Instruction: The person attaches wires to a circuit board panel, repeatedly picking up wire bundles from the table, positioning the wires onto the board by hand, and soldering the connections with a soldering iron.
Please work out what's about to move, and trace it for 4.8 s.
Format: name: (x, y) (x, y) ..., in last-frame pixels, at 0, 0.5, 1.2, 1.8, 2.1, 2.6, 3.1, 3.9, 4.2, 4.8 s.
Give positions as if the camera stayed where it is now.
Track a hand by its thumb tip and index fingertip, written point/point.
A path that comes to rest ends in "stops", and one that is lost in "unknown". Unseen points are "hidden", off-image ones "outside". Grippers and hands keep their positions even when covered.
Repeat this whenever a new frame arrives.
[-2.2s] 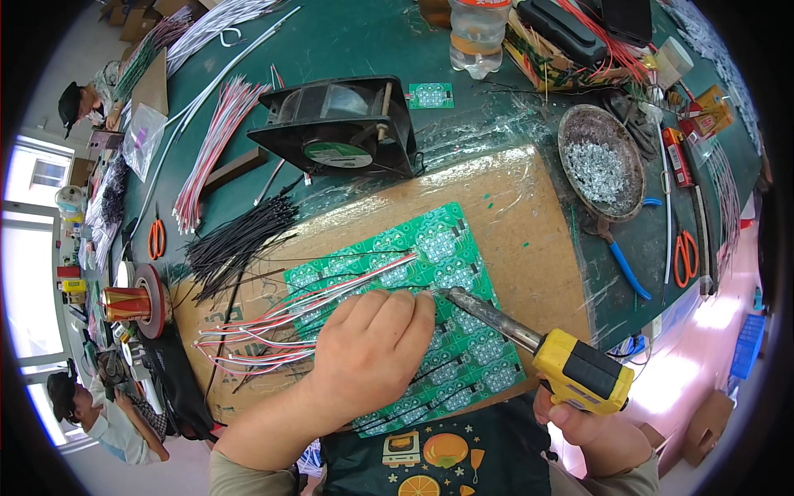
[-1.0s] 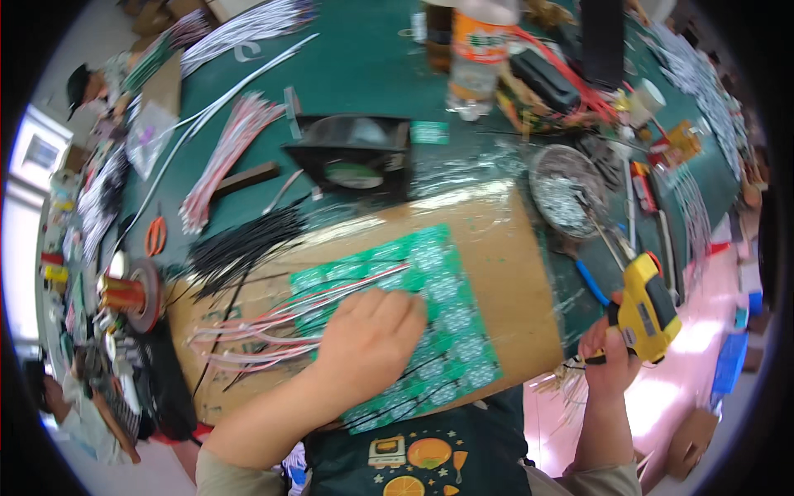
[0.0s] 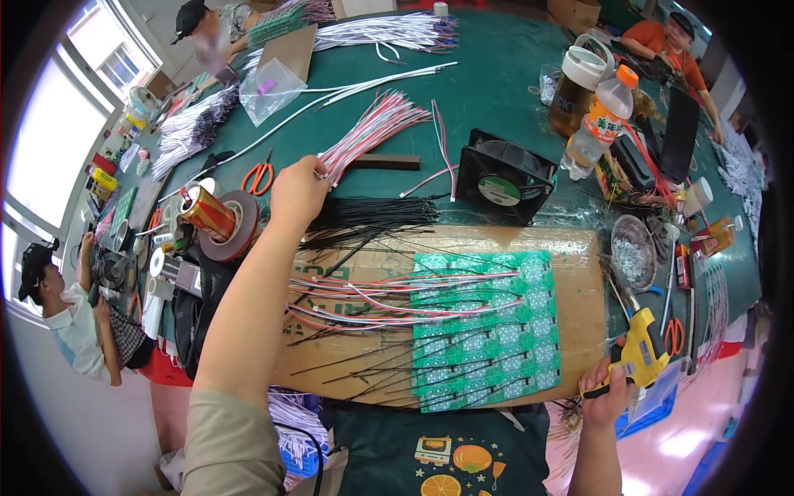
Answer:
yellow soldering gun: (640, 330) (640, 330) (539, 364) (523, 395) (517, 407) (526, 405) (514, 417) (546, 391) (551, 405) (520, 423)
red and white connector wire: (362, 134) (365, 165) (410, 325) (409, 334) (395, 361) (322, 358) (324, 352) (328, 346) (324, 356) (325, 349)
left hand: (326, 181)/(321, 172) (337, 189)/(337, 175) (481, 406)/(488, 399) (389, 306)/(402, 306) (339, 296)/(354, 298) (397, 380)/(405, 372) (396, 369)/(407, 357) (393, 361)/(406, 346) stops
right hand: (617, 365)/(620, 339) (615, 366)/(620, 338) (479, 420)/(492, 405) (478, 438)/(483, 428) (476, 445)/(482, 436) (486, 446)/(491, 433) (482, 452)/(486, 437) (504, 421)/(509, 408) (506, 435)/(509, 421) (491, 461)/(494, 455)

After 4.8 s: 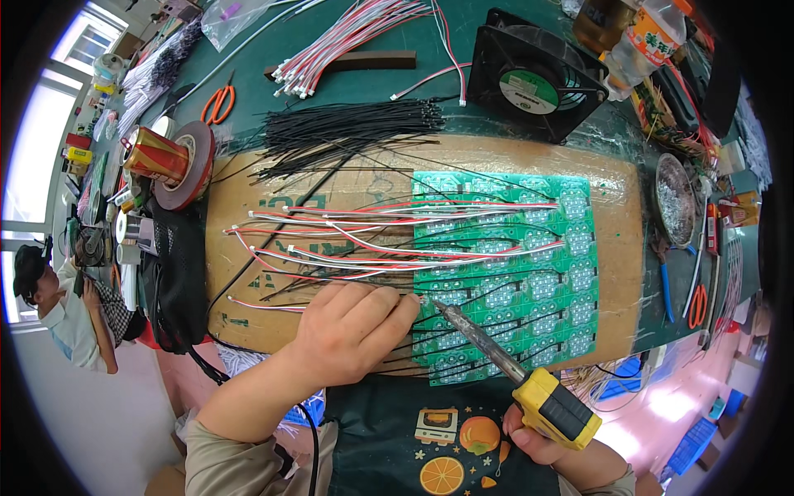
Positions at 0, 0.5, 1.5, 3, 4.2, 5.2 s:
yellow soldering gun: (538, 391) (539, 385) (542, 383) (543, 383) (575, 377) (608, 320)
red and white connector wire: (300, 309) (302, 308) (302, 307) (303, 307) (302, 308) (342, 313)
left hand: (393, 321)/(413, 299) (393, 323)/(413, 302) (394, 321)/(415, 302) (393, 320)/(414, 302) (390, 319)/(413, 301) (450, 304)/(454, 298)
right hand: (504, 435)/(508, 427) (507, 427)/(509, 425) (507, 428)/(509, 424) (511, 427)/(512, 423) (538, 418)/(534, 414) (566, 380)/(573, 322)

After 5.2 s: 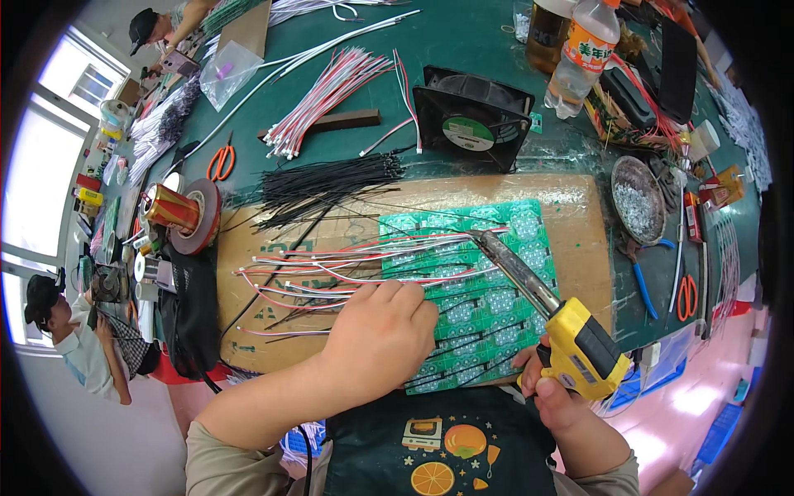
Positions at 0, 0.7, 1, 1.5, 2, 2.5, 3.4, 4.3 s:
yellow soldering gun: (571, 325) (569, 325) (571, 328) (594, 341) (587, 343) (544, 333) (540, 371) (540, 407)
red and white connector wire: hidden hidden hidden (316, 102) (353, 276) (416, 320) (315, 361) (327, 324)
left hand: (420, 324)/(422, 318) (411, 294)/(417, 282) (364, 234)/(366, 217) (273, 160)/(269, 149) (364, 290)/(380, 286) (481, 386)/(495, 375) (212, 250)/(249, 223) (411, 342)/(430, 316)
right hand: (533, 384)/(538, 330) (535, 383)/(538, 331) (534, 384)/(539, 334) (555, 399)/(558, 338) (535, 413)/(549, 345) (490, 390)/(494, 376) (490, 418)/(502, 378) (506, 446)/(511, 435)

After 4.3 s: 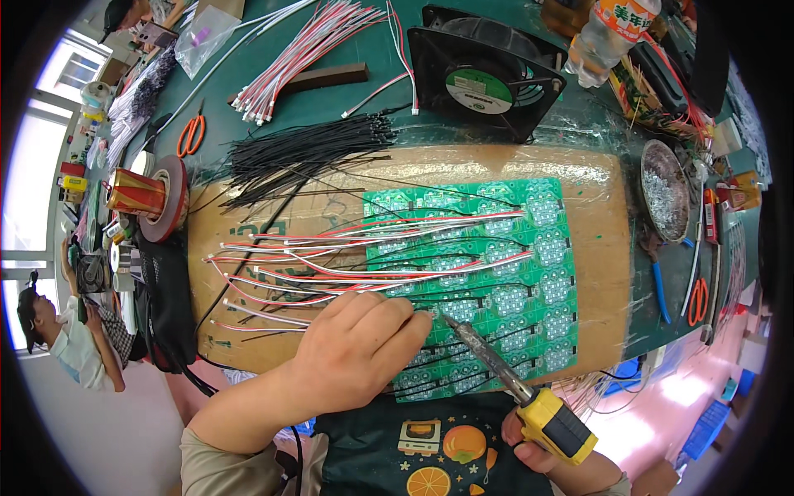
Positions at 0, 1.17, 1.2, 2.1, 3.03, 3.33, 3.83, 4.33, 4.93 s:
yellow soldering gun: (541, 409) (542, 403) (543, 403) (544, 403) (534, 404) (532, 402) (541, 403) (529, 400) (622, 377)
red and white connector wire: (303, 325) (306, 329) (306, 329) (307, 332) (303, 345) stops
right hand: (503, 450)/(508, 437) (506, 439)/(512, 440) (508, 439)/(513, 440) (510, 441)/(514, 438) (504, 440)/(509, 441) (502, 440)/(508, 442) (507, 441)/(512, 440) (502, 440)/(506, 440) (583, 422)/(587, 399)

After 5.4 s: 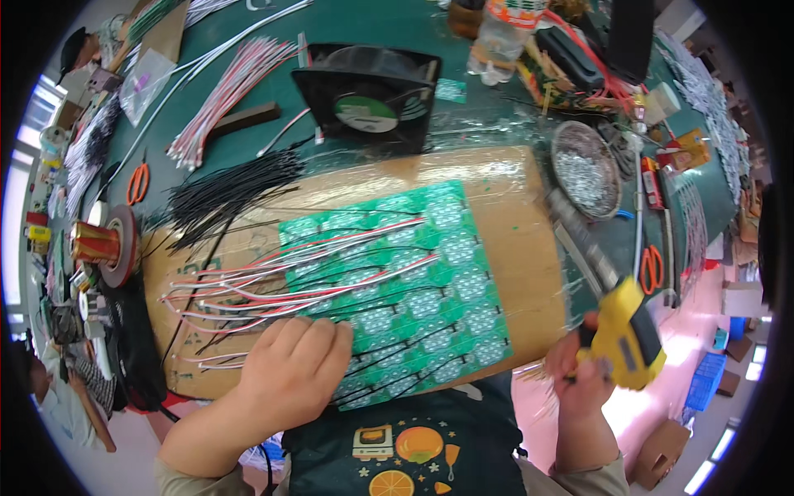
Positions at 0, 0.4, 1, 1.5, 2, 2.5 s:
yellow soldering gun: (622, 310) (488, 396) (486, 396) (498, 399) (663, 335) (631, 274)
right hand: (582, 364)/(584, 309) (462, 440)/(468, 436) (461, 441)/(468, 437) (470, 441)/(474, 436) (606, 372)/(627, 316) (607, 321)/(598, 278)

